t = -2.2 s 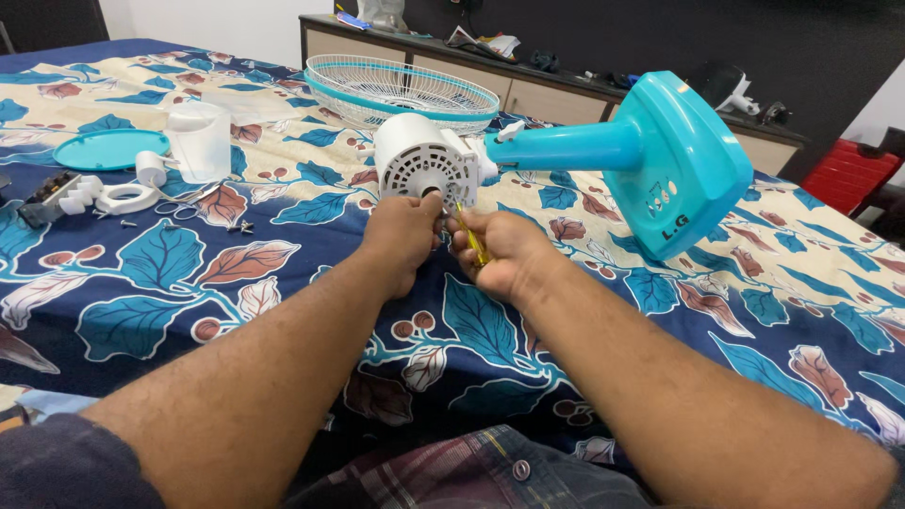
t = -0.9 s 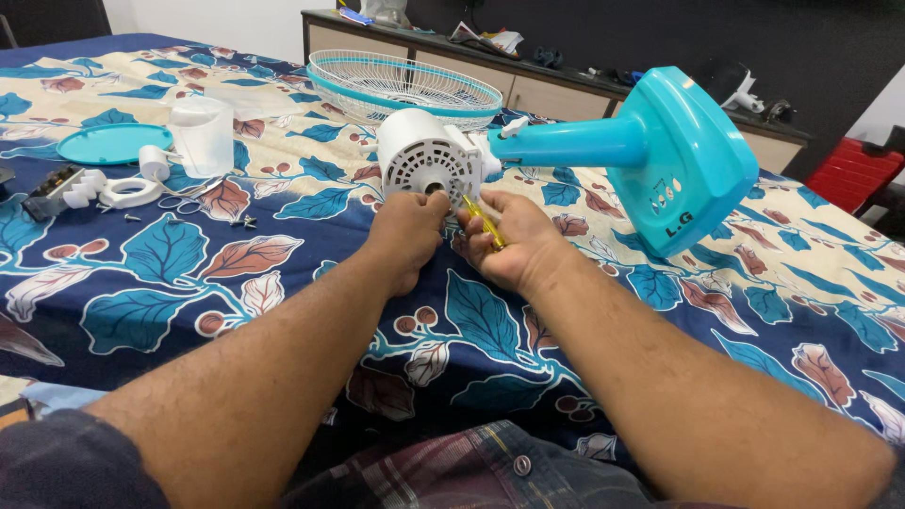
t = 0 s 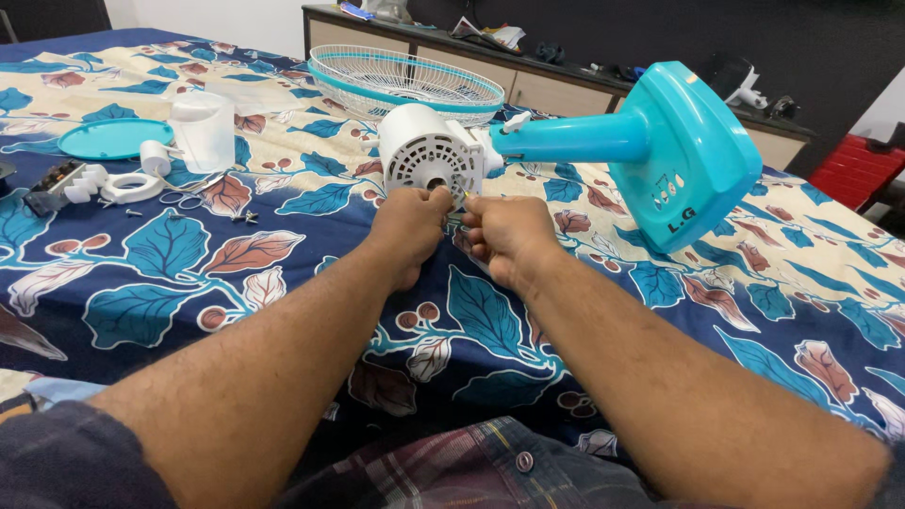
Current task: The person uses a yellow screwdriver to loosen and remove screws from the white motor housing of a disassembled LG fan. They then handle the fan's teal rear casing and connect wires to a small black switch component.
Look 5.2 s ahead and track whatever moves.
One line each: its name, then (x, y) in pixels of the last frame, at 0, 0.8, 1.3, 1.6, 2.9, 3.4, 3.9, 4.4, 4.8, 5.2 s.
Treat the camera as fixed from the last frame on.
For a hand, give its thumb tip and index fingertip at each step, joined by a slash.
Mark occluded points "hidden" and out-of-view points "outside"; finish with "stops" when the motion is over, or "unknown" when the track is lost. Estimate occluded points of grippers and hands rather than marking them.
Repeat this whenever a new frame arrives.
yellow screwdriver: hidden (482, 219) (483, 218) (484, 217) hidden (485, 218) (487, 224) (530, 218) (530, 229) (473, 213)
left hand: (448, 192)/(456, 221) (451, 195)/(457, 222) (448, 195)/(454, 225) (449, 197)/(457, 223) (453, 200)/(459, 230) (450, 201)/(454, 229) (456, 199)/(463, 224) (453, 190)/(451, 228) (454, 189)/(453, 227) (438, 188)/(419, 188)
right hand: (471, 203)/(467, 210) (472, 190)/(464, 205) (470, 201)/(470, 214) (479, 191)/(469, 201) (475, 200)/(480, 192) (467, 200)/(465, 204) (480, 193)/(461, 201) (552, 191)/(530, 188) (535, 187)/(511, 198) (462, 211)/(475, 179)

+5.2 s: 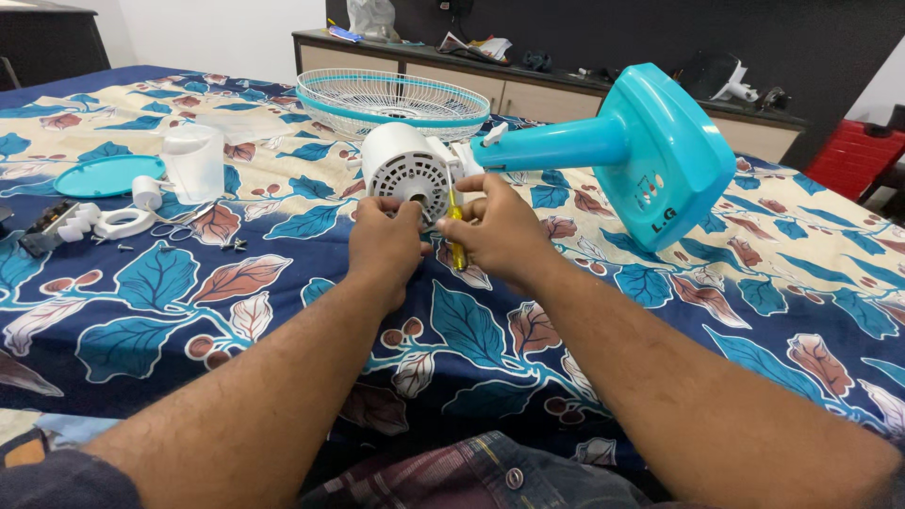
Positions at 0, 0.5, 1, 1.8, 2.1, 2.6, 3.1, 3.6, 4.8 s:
yellow screwdriver: (455, 226) (428, 200) (439, 215) (440, 212) (435, 215) (432, 195) (428, 191) (435, 186) (436, 189)
left hand: (419, 204)/(401, 205) (420, 210)/(405, 204) (423, 208)/(431, 217) (464, 239)/(429, 183) (449, 244)/(425, 203) (398, 213)/(419, 218) (427, 203)/(441, 207) stops
right hand: (443, 225)/(455, 193) (432, 213)/(433, 198) (425, 201)/(434, 197) (435, 182)/(423, 196) (432, 192)/(429, 209) (441, 199)/(453, 196) (432, 197)/(427, 212) (444, 195)/(453, 188) (441, 180)/(443, 190)

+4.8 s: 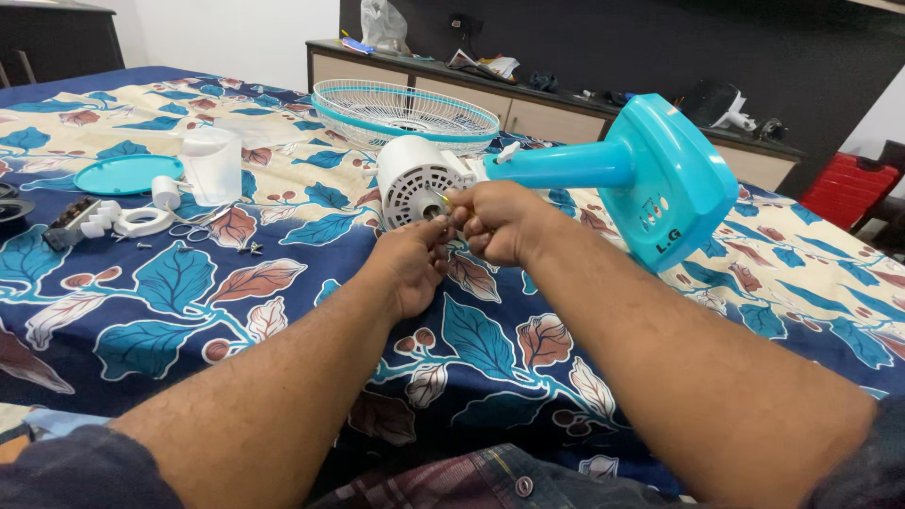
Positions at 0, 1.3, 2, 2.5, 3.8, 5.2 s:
yellow screwdriver: (447, 201) (481, 225) (477, 230) hidden (479, 260) (250, 237)
left hand: (441, 218)/(448, 224) (440, 219)/(446, 228) (440, 222)/(445, 230) (442, 221)/(445, 228) (462, 237)/(461, 251) (240, 253)/(255, 243)
right hand: (452, 193)/(454, 202) (480, 228)/(474, 215) (467, 208)/(467, 218) (468, 221)/(470, 237) (501, 221)/(489, 225) (486, 236)/(476, 243)

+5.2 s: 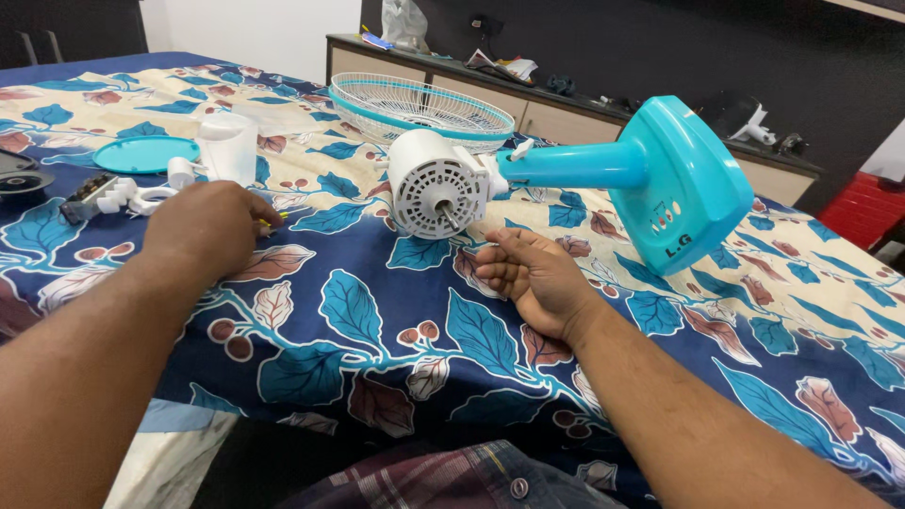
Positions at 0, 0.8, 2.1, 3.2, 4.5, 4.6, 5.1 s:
yellow screwdriver: (271, 219) hidden (246, 221) stops
small metal screw: (478, 238) (480, 240) (503, 241) hidden hidden hidden hidden
left hand: (260, 234)/(275, 225) (270, 224)/(268, 219) (439, 212)/(444, 231) (492, 168)/(432, 142) (457, 217)/(414, 185) stops
right hand: (504, 233)/(493, 240) (507, 233)/(496, 242) (521, 231)/(509, 241) (509, 191)/(487, 199) (465, 195)/(472, 191) stops

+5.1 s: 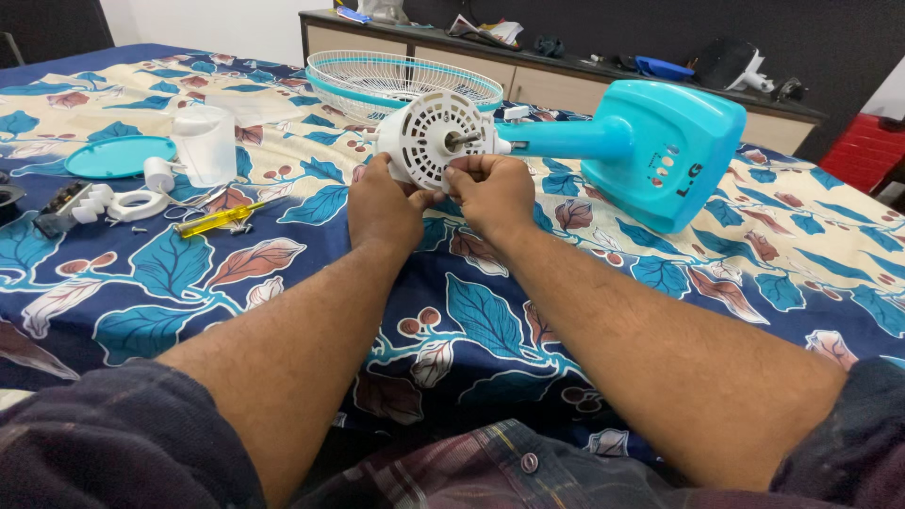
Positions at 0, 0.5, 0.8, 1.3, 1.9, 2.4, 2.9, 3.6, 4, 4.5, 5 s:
yellow screwdriver: (222, 218) (222, 218) (222, 218) (222, 218) (222, 218) (222, 218) (304, 232) (412, 250) (444, 239) (446, 240) (456, 250)
left hand: (439, 198)/(390, 164) (434, 202)/(395, 168) (433, 198)/(390, 164) (436, 185)/(388, 163) (433, 186)/(381, 167) (422, 198)/(371, 172) (246, 206)/(242, 195) (425, 195)/(420, 202) (445, 180)/(442, 186) (441, 184)/(438, 195) (438, 178)/(435, 186)
right hand: (445, 171)/(448, 172) (441, 173)/(444, 175) (440, 175)/(446, 177) (448, 178)/(451, 184) (444, 182)/(452, 194) (436, 188)/(450, 206) (435, 196)/(446, 211) (440, 186)/(453, 204) (452, 181)/(461, 193) (448, 216)/(447, 206) (467, 267)/(456, 243)

